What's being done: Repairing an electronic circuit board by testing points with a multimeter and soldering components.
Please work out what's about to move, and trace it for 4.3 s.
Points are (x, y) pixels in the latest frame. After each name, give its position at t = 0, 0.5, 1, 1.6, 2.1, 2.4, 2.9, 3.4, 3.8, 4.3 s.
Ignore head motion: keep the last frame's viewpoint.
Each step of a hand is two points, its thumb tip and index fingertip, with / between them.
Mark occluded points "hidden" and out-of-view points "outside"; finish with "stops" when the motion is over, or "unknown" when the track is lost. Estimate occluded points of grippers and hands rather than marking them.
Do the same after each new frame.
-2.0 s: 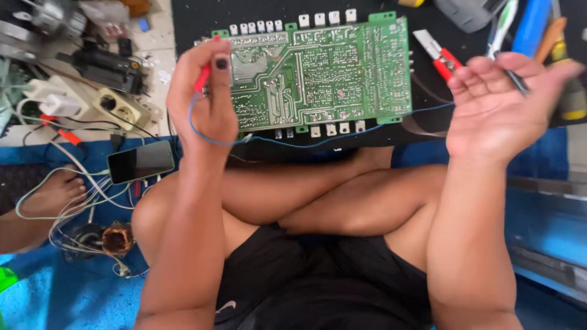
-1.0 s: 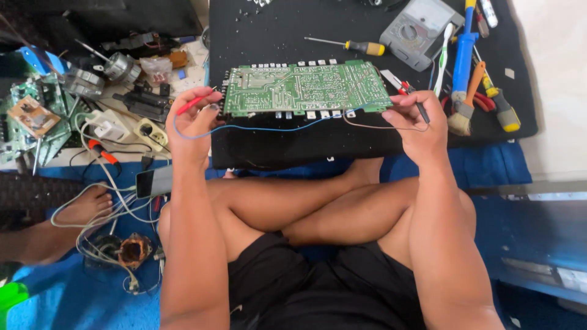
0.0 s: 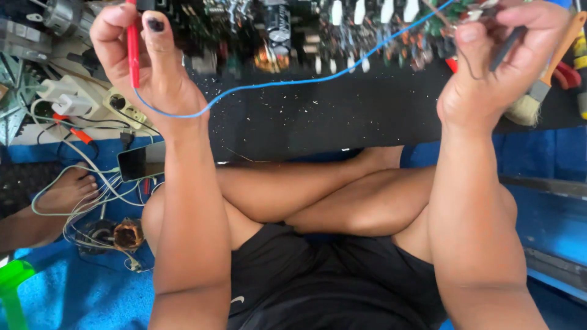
green circuit board: (316, 27) (321, 26) (321, 12) (317, 46) (311, 59) (304, 64) stops
red multimeter probe: (133, 46) (139, 41) (134, 35) (149, 94) (174, 88) (226, 100) (306, 108) (303, 113) (305, 117) (308, 116)
black multimeter probe: (506, 48) (503, 46) (495, 42) (479, 74) (479, 104) (528, 107) (414, 123) (391, 134) (388, 134) (386, 132)
left hand: (150, 24)/(130, 19) (157, 20)/(135, 19) (154, 12)/(128, 11) (154, 54)/(162, 58) (187, 76)/(179, 69) (246, 95)/(232, 73) (318, 116)/(325, 95) (318, 114)/(316, 103) (322, 112)/(317, 100) (323, 112)/(320, 100)
right hand: (462, 19)/(507, 24) (461, 24)/(506, 25) (452, 23)/(500, 22) (418, 77)/(456, 78) (447, 102)/(458, 96) (494, 88)/(512, 83) (377, 121)/(370, 103) (372, 136)/(375, 118) (367, 139)/(368, 123) (364, 136)/(364, 122)

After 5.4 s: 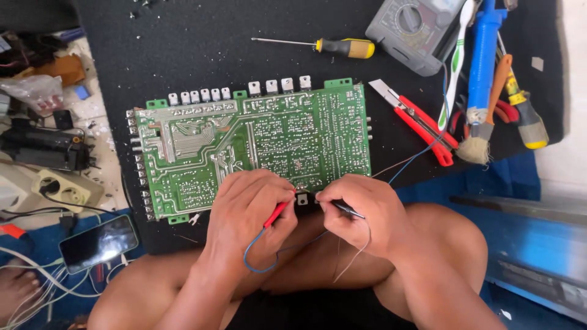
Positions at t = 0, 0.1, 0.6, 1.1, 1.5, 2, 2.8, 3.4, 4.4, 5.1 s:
red multimeter probe: (277, 212) (278, 213) (278, 211) (277, 212) (277, 211) (277, 213) (268, 215) (267, 220) (235, 209) (234, 210)
left hand: (290, 202)/(288, 200) (290, 201)/(290, 198) (290, 201)/(290, 198) (292, 195)/(289, 202) (293, 194)/(290, 201) (297, 196)/(292, 203) (278, 202)/(278, 198) (278, 201)/(279, 196) (249, 202)/(244, 200) (248, 205)/(243, 201)

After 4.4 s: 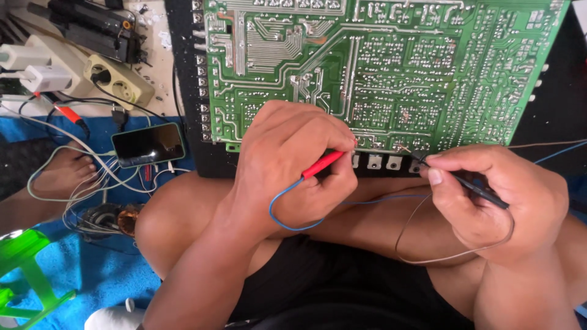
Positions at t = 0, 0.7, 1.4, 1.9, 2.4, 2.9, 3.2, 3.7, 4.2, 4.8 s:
red multimeter probe: (325, 162) (322, 163) (328, 165) (334, 169) (337, 170) (346, 171) (352, 172) (356, 173) stops
left hand: (343, 154)/(344, 153) (339, 157)/(339, 154) (347, 157)/(347, 152) (352, 160)/(354, 159) (354, 161)/(359, 158) (364, 160)/(368, 158) (370, 160)/(377, 157) (374, 160)/(378, 156) (376, 160)/(380, 159) (379, 161)/(383, 159)

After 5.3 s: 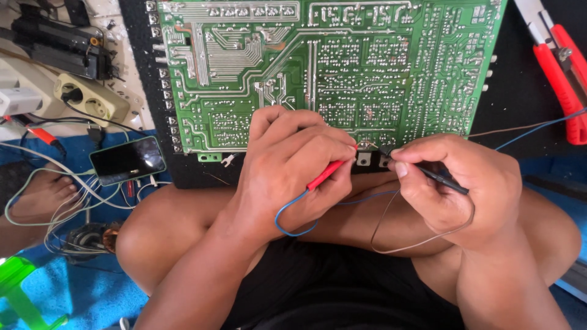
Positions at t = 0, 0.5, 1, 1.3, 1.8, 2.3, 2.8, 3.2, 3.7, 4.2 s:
green circuit board: (327, 73) (327, 73) (327, 73) (327, 73) (327, 73) (327, 73) (327, 73) (327, 73) (309, 93) (302, 92)
red multimeter probe: (328, 172) (328, 172) (331, 172) (331, 165) (331, 169) (305, 209) (279, 185) (298, 142) (173, 135) (199, 153)
black multimeter probe: (433, 174) (432, 174) (429, 172) (413, 167) (398, 145) (411, 151) (328, 242) stops
red utility knife: (557, 67) (557, 67) (557, 67) (557, 67) (557, 67) (557, 67) (523, 12) (585, 119) (454, 198) (474, 181)
left hand: (343, 158)/(347, 155) (345, 158)/(349, 155) (344, 155)/(350, 158) (356, 152)/(358, 148) (361, 159)/(353, 164) (329, 199)/(337, 198) (323, 209)/(307, 170) (307, 176)/(318, 127) (239, 137)/(168, 94) (252, 147)/(187, 108)
right hand: (399, 166)/(406, 157) (400, 166)/(405, 157) (399, 167)/(403, 157) (399, 167)/(400, 153) (397, 169)/(402, 162) (395, 229)/(394, 213) (504, 48)/(538, 2) (579, 98)/outside (471, 181)/(463, 164) (496, 148)/(480, 128)

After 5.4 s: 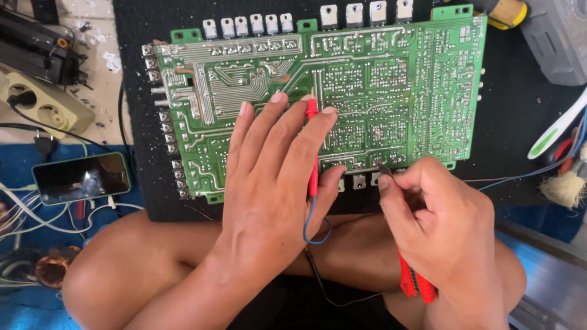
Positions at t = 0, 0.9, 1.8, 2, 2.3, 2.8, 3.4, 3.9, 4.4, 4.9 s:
green circuit board: (319, 104) (319, 104) (319, 104) (319, 104) (319, 104) (319, 104) (319, 104) (319, 104) (319, 104) (327, 122)
red multimeter probe: (313, 148) (313, 149) (313, 150) (314, 151) (314, 151) (314, 151) (314, 152) (316, 150) (311, 148) (280, 166)
red utility knife: (405, 240) (408, 237) (408, 236) (408, 237) (409, 238) (408, 238) (408, 239) (407, 237) (457, 216) outside
left hand: (339, 165)/(328, 109) (337, 164)/(327, 113) (336, 165)/(328, 113) (336, 166)/(329, 113) (336, 165)/(329, 115) (337, 167)/(329, 115) (337, 166)/(330, 116) (337, 165)/(331, 115) (340, 163)/(329, 112) (323, 174)/(297, 133)
right hand: (389, 185)/(401, 194) (387, 185)/(399, 195) (386, 189)/(399, 197) (387, 188)/(399, 196) (387, 187)/(402, 197) (387, 189)/(399, 197) (387, 190)/(402, 198) (385, 188)/(400, 197) (482, 162)/(526, 137) (570, 233)/(512, 165)

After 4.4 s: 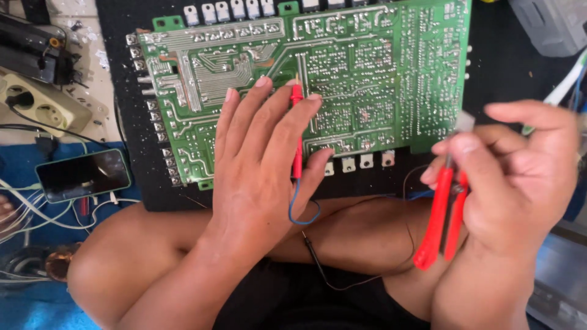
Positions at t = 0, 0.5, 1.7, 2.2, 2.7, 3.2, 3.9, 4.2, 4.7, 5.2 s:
green circuit board: (307, 88) (312, 107) (296, 87) (303, 87) stops
red multimeter probe: (297, 133) (266, 149) (215, 97) (232, 97) (234, 94) (234, 93) (235, 93) (236, 93) (238, 91) (242, 92)
red utility knife: (447, 197) outside (429, 223) (416, 212) (420, 211) (424, 210) (424, 211) (428, 211) (430, 209) (522, 194)
left hand: (327, 147)/(313, 96) (309, 157)/(280, 116) (272, 115)/(227, 52) (279, 126)/(244, 58) (281, 125)/(246, 56) (281, 124)/(248, 55) (281, 124)/(248, 55) (282, 123)/(249, 56) (284, 122)/(251, 53) (284, 122)/(258, 51)
right hand: (467, 142)/(509, 114) (551, 204)/(495, 142) (385, 212)/(392, 165) (378, 201)/(385, 174) (376, 195)/(384, 167) (379, 193)/(387, 165) (376, 192)/(383, 166) (378, 198)/(383, 170) (383, 190)/(388, 162) (537, 186)/(491, 174)

